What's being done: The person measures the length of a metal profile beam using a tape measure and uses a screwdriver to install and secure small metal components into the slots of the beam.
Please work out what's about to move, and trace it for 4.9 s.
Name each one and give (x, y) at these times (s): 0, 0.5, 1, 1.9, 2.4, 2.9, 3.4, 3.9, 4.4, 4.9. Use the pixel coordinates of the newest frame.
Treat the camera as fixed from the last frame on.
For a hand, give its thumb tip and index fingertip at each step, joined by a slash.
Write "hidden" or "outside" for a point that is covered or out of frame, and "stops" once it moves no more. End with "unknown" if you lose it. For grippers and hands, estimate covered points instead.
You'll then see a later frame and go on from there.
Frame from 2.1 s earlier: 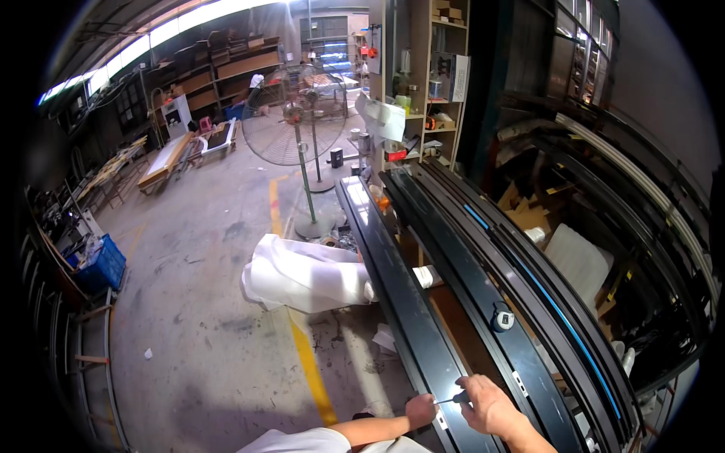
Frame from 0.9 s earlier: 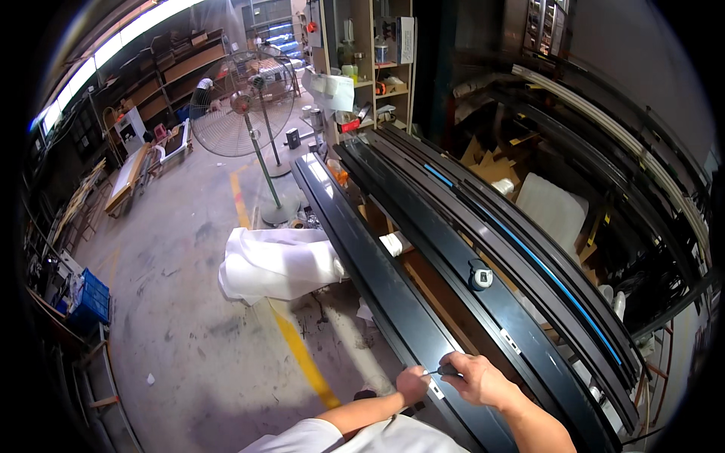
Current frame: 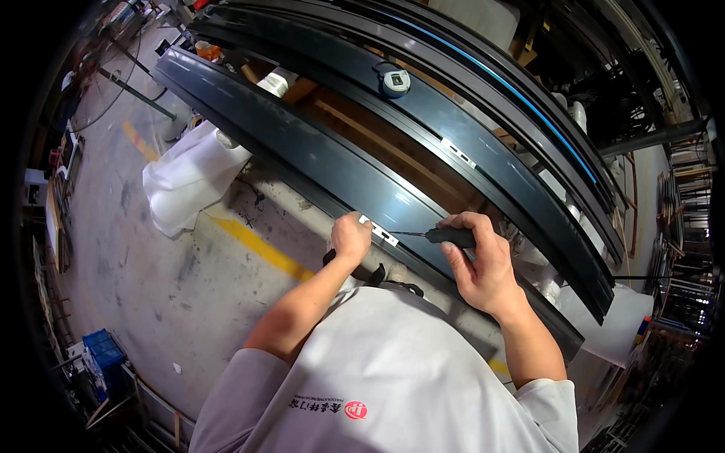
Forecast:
screwdriver with dark green handle: (439, 234) (411, 222) (392, 224) (395, 240) (426, 248) (419, 240) (423, 245) (434, 255) (414, 238) (423, 258)
left hand: (367, 223)/(361, 220) (373, 223)/(365, 223) (378, 230)/(369, 228) (395, 264)/(398, 251) (396, 280)/(400, 267) (395, 285)/(401, 270) (395, 290)/(401, 276) (398, 294)/(407, 281) (396, 295)/(403, 282) (398, 293)/(401, 281)
right hand: (447, 245)/(455, 222) (416, 236)/(421, 209) (390, 243)/(401, 210) (410, 274)/(395, 227) (423, 252)/(462, 222) (402, 224)/(442, 210) (402, 222)/(439, 199) (410, 235)/(456, 215) (390, 204)/(433, 192) (397, 250)/(426, 231)

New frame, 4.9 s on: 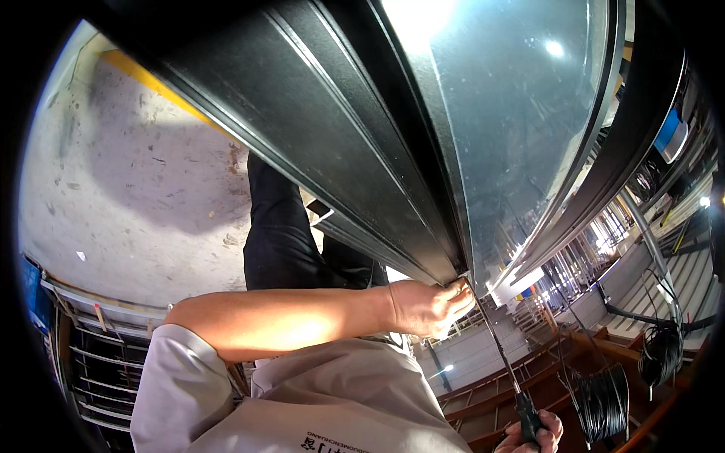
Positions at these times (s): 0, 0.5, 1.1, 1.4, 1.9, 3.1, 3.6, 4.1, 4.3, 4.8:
screwdriver with dark green handle: (521, 399) (522, 401) (524, 399) (527, 397) (515, 398) (510, 392) (520, 397) (530, 372) (525, 373) (541, 378)
left hand: (430, 314)/(437, 298) (430, 313)/(439, 298) (432, 321)/(445, 300) (438, 335)/(442, 305) (448, 342)/(451, 328) (442, 261)/(436, 231) (437, 206)/(427, 198) (416, 159)/(403, 156) (419, 162)/(405, 155) (424, 165)/(414, 151)
right hand: (529, 445)/(547, 429) (522, 443)/(547, 428) (522, 437)/(552, 424) (533, 435)/(557, 419) (509, 429)/(533, 428) (498, 413)/(528, 400) (496, 402)/(549, 390) (513, 379)/(544, 368) (516, 375)/(544, 370) (527, 382)/(558, 379)

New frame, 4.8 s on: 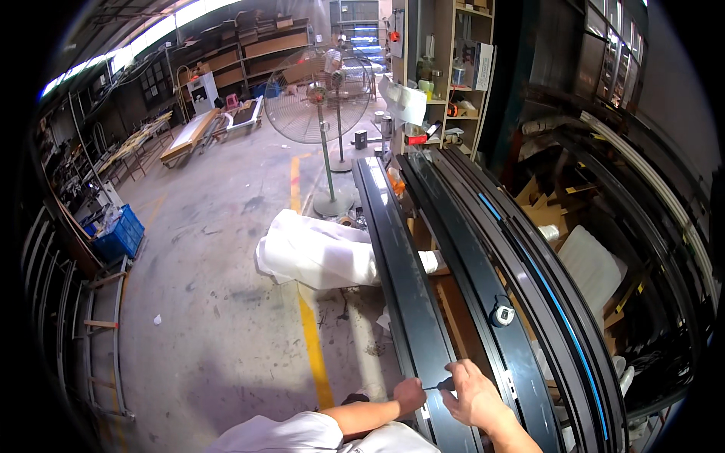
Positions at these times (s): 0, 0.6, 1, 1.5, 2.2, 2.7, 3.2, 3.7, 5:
left hand: (420, 394)/(418, 392) (419, 395)/(417, 393) (437, 380)/(434, 377) (458, 381)/(452, 379) (449, 380)/(441, 380) (419, 386)/(410, 388) (418, 393)/(411, 392) stops
right hand: (439, 392)/(447, 371) (436, 393)/(447, 374) (424, 381)/(433, 366) (418, 362)/(429, 353) (423, 380)/(438, 365) (431, 383)/(446, 376) (438, 389)/(455, 375) (432, 392)/(450, 375) (436, 401)/(450, 378)

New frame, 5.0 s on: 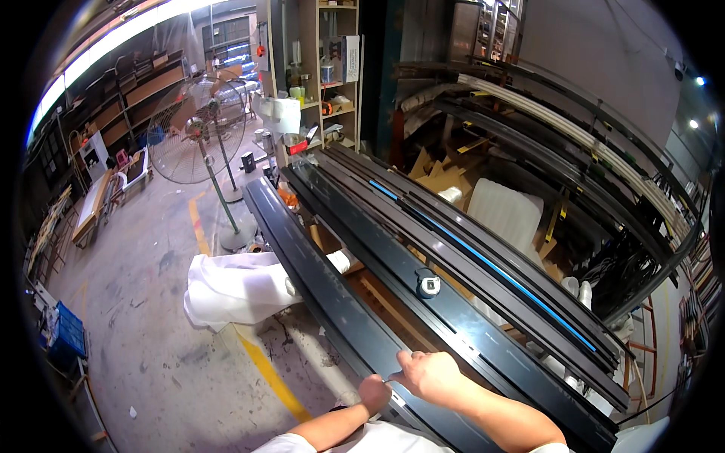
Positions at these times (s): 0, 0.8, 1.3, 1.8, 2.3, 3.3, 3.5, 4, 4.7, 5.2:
screwdriver with dark green handle: (397, 376) (400, 376) (407, 380) (423, 379) (433, 398) (420, 401) (418, 400) (416, 394) (412, 403) (417, 396)
left hand: (388, 386)/(381, 386) (391, 384)/(388, 385) (395, 388)/(391, 387) (391, 389)/(385, 389) (389, 404)/(381, 413) (400, 405)/(399, 414) (391, 410)/(382, 416) (392, 406)/(390, 395) (381, 407)/(393, 399) (387, 400)/(395, 396)
right hand: (404, 388)/(406, 361) (401, 384)/(402, 372) (410, 387)/(405, 376) (426, 389)/(428, 371) (438, 409)/(444, 392) (417, 418)/(433, 398) (409, 417)/(434, 397) (427, 410)/(424, 390) (426, 415)/(417, 398) (427, 407)/(427, 390)

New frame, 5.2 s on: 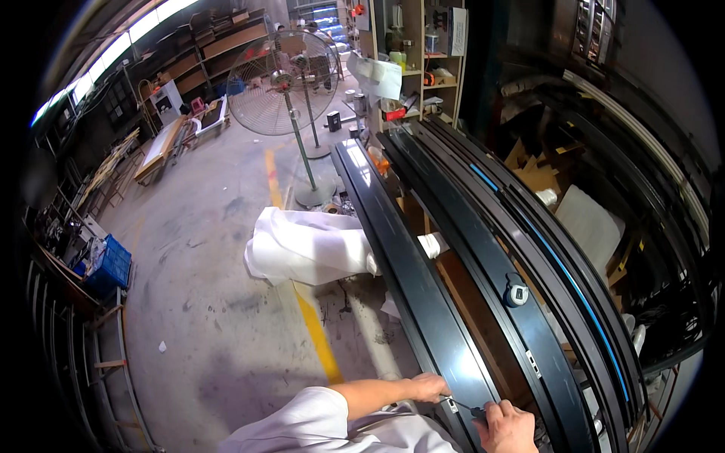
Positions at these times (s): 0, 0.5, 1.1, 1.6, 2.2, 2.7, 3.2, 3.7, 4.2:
right hand: (483, 426)/(488, 408) (483, 421)/(489, 399) (482, 422)/(489, 402) (475, 433)/(489, 395) (480, 422)/(494, 398) (468, 428)/(483, 410) (473, 422)/(482, 404) (474, 416)/(486, 402) (474, 425)/(492, 410)

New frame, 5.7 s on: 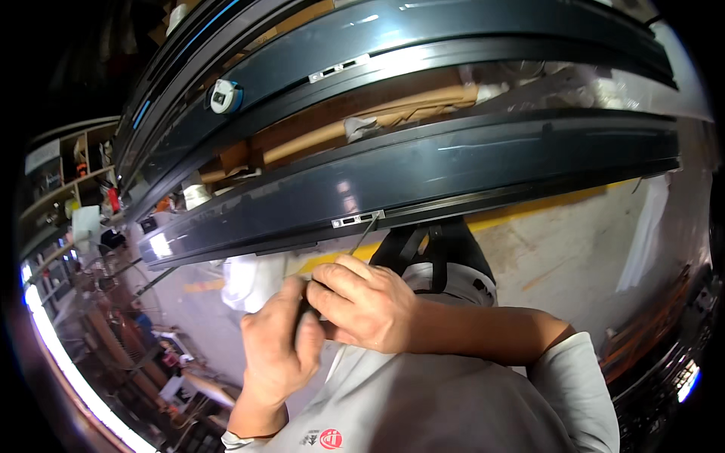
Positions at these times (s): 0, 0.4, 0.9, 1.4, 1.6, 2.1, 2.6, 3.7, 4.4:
screwdriver with dark green handle: (314, 294) (316, 285) (317, 282) (326, 269) (325, 268) (362, 265) hidden hidden hidden
left hand: (313, 318)/(303, 280) (308, 332)/(281, 279) (322, 316)/(282, 280) (320, 310)/(305, 253) (340, 277)/(329, 230) (377, 271)/(391, 269) (385, 277)/(397, 243) (395, 193)/(396, 187) (400, 191)/(405, 184)
right hand: (326, 330)/(311, 289) (406, 258)/(409, 225) (381, 248)/(385, 218) (377, 234)/(380, 215) (378, 223)/(383, 211) (389, 221)/(389, 208) (374, 297)/(359, 272) (357, 292)/(365, 276) (360, 280)/(366, 268)

